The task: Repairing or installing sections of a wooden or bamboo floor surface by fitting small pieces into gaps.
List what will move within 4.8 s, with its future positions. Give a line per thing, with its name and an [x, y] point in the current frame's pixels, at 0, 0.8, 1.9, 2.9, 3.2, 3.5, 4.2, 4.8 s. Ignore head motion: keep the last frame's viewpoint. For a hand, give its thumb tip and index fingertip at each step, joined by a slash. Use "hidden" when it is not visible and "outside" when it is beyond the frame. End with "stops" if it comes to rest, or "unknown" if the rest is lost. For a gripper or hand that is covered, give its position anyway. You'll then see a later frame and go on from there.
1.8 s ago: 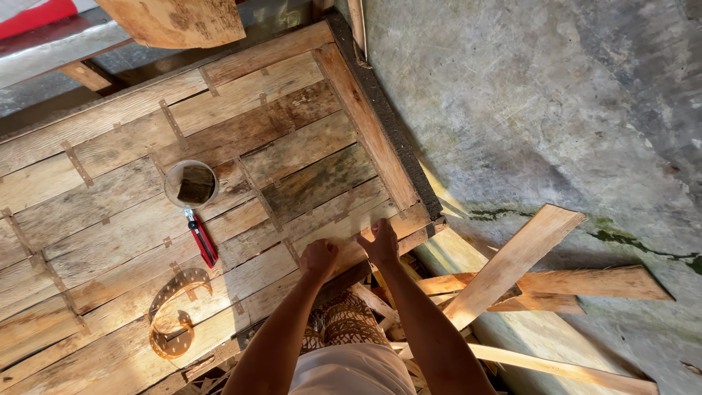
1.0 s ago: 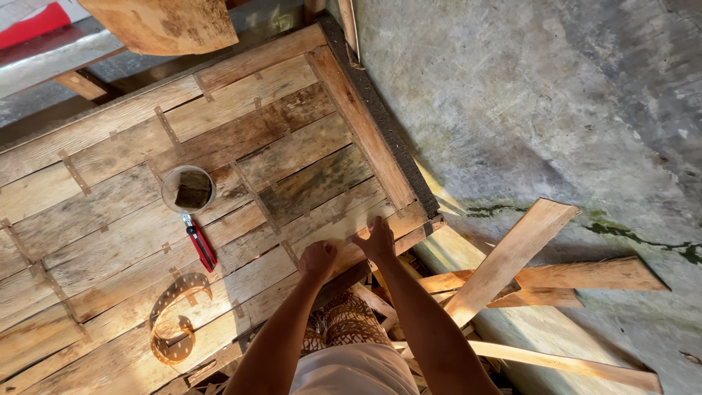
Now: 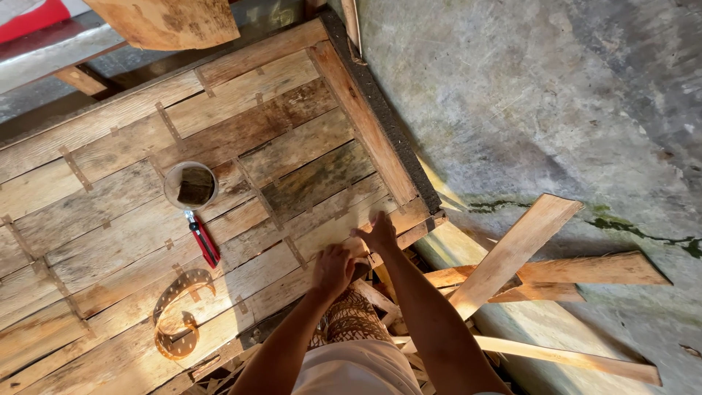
short strip of brown paper tape: [351, 242] [341, 237] [345, 236] [346, 229] [347, 233] [350, 235] [339, 233] [297, 237]
left hand: [353, 261]/[350, 257] [333, 247]/[331, 243] [332, 243]/[331, 245] [333, 240]/[332, 242] [332, 241]/[332, 245] [332, 241]/[333, 241] [325, 245]/[321, 238] [281, 242]/[283, 242]
right hand: [351, 234]/[375, 220] [356, 231]/[373, 225] [360, 229]/[376, 228] [367, 221]/[377, 225] [365, 225]/[379, 227] [364, 226]/[380, 227] [362, 232]/[380, 225] [315, 235]/[316, 234]

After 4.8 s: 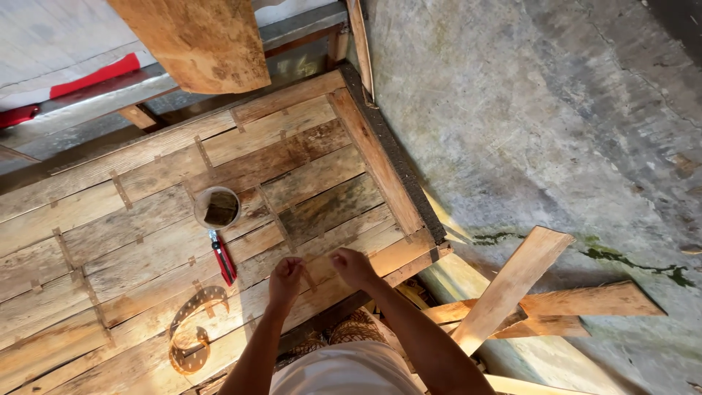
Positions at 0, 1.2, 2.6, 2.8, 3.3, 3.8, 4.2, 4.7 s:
short strip of brown paper tape: [316, 258] [234, 224] [210, 218] [211, 220] [220, 221] [221, 226] [217, 230] [200, 239]
left hand: [302, 262]/[303, 263] [221, 237]/[227, 239] [198, 221]/[196, 226] [202, 224]/[199, 228] [209, 226]/[207, 231] [212, 231]/[212, 237] [208, 236]/[210, 246] [184, 260]/[189, 263]
right hand: [333, 257]/[334, 257] [242, 221]/[248, 223] [208, 217]/[231, 202] [212, 219]/[236, 205] [216, 221]/[238, 208] [220, 220]/[248, 205] [220, 220]/[249, 206] [227, 211]/[244, 212]

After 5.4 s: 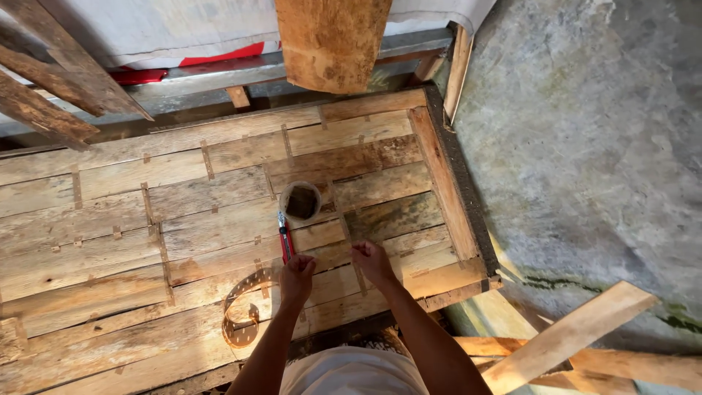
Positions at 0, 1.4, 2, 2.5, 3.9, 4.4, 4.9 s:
short strip of brown paper tape: [332, 252] [396, 249] [407, 218] [411, 211] [411, 206] stops
left hand: [314, 260]/[311, 261] [385, 250]/[383, 251] [400, 240]/[396, 241] [401, 209]/[402, 185] [393, 213]/[400, 194] [396, 212]/[403, 190] [396, 211]/[404, 189]
right hand: [350, 249]/[350, 249] [411, 245]/[409, 245] [415, 201]/[412, 192] [418, 198]/[413, 186] [409, 186]/[407, 179] [409, 187]/[405, 178] [407, 186]/[416, 187]

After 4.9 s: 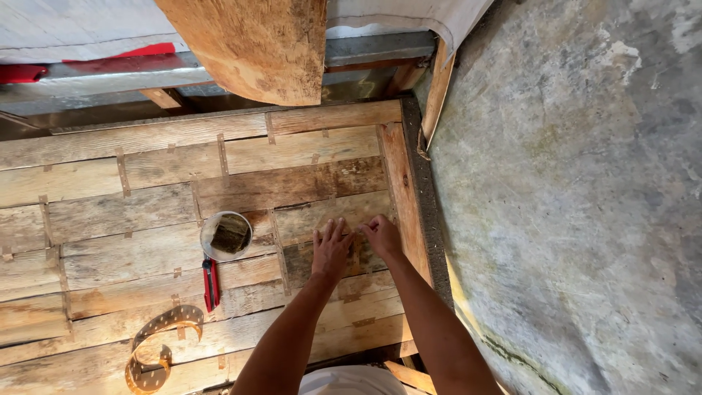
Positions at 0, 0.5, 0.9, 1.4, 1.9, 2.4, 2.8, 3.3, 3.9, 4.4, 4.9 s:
short strip of brown paper tape: [356, 250] [355, 254] [357, 254] [358, 251] [357, 257] [358, 256] [364, 256] [362, 253] [350, 253] [337, 220] [333, 223]
left hand: [341, 255]/[354, 230] [342, 249]/[344, 228] [342, 248]/[345, 228] [344, 248]/[345, 232] [362, 269]/[358, 286] [362, 270]/[360, 280] [372, 273]/[366, 275] [362, 282]/[366, 269] [353, 266]/[350, 264] [331, 232]/[326, 218] [331, 236]/[330, 230]

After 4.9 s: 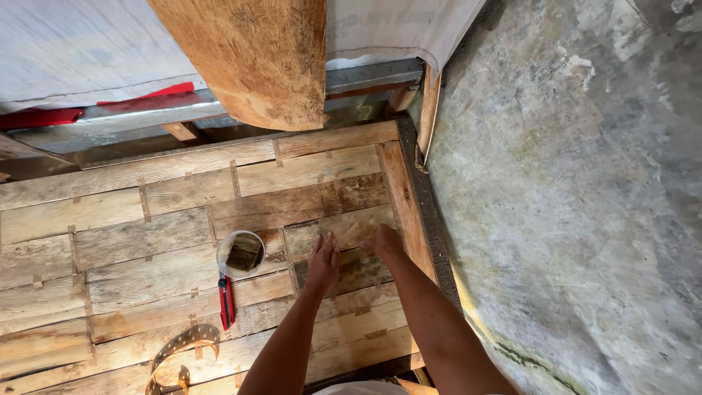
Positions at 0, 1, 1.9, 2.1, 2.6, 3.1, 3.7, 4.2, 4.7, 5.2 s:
short strip of brown paper tape: [338, 236] [339, 238] [323, 268] [318, 277] [293, 308] [238, 329] [167, 351] [139, 344] [125, 333] [125, 330]
left hand: [336, 249]/[335, 243] [335, 249]/[333, 241] [320, 280]/[320, 284] [315, 296]/[314, 301] [288, 329]/[286, 333] [217, 349]/[218, 352] [142, 368]/[144, 368] [126, 360]/[133, 363] [123, 344]/[130, 354] [124, 346]/[131, 358]
right hand: [360, 245]/[380, 235] [362, 239]/[378, 239] [352, 260]/[365, 249] [341, 269]/[349, 259] [305, 294]/[302, 290] [263, 307]/[261, 305] [184, 329]/[190, 326] [171, 339]/[179, 330] [140, 327]/[151, 318] [128, 309]/[141, 304]

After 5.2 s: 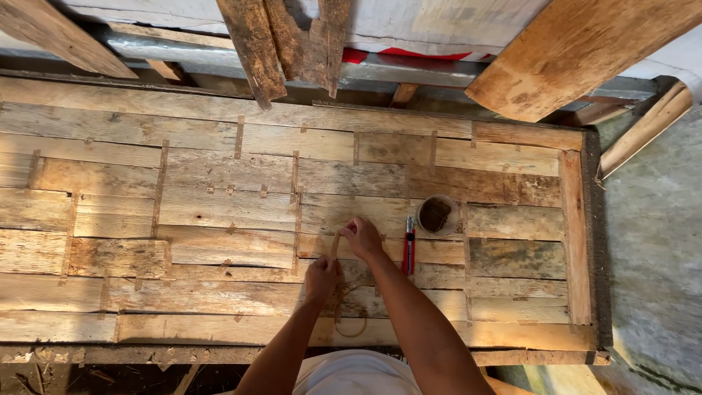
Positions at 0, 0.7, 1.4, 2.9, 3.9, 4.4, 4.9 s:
short strip of brown paper tape: [335, 246] [334, 246] [335, 247] [335, 251] [358, 271] [318, 245] [314, 245]
left hand: [334, 259]/[335, 271] [334, 259]/[337, 271] [334, 260]/[337, 271] [335, 260]/[336, 272] [357, 272]/[353, 272] [319, 253]/[321, 260] [314, 251]/[319, 258]

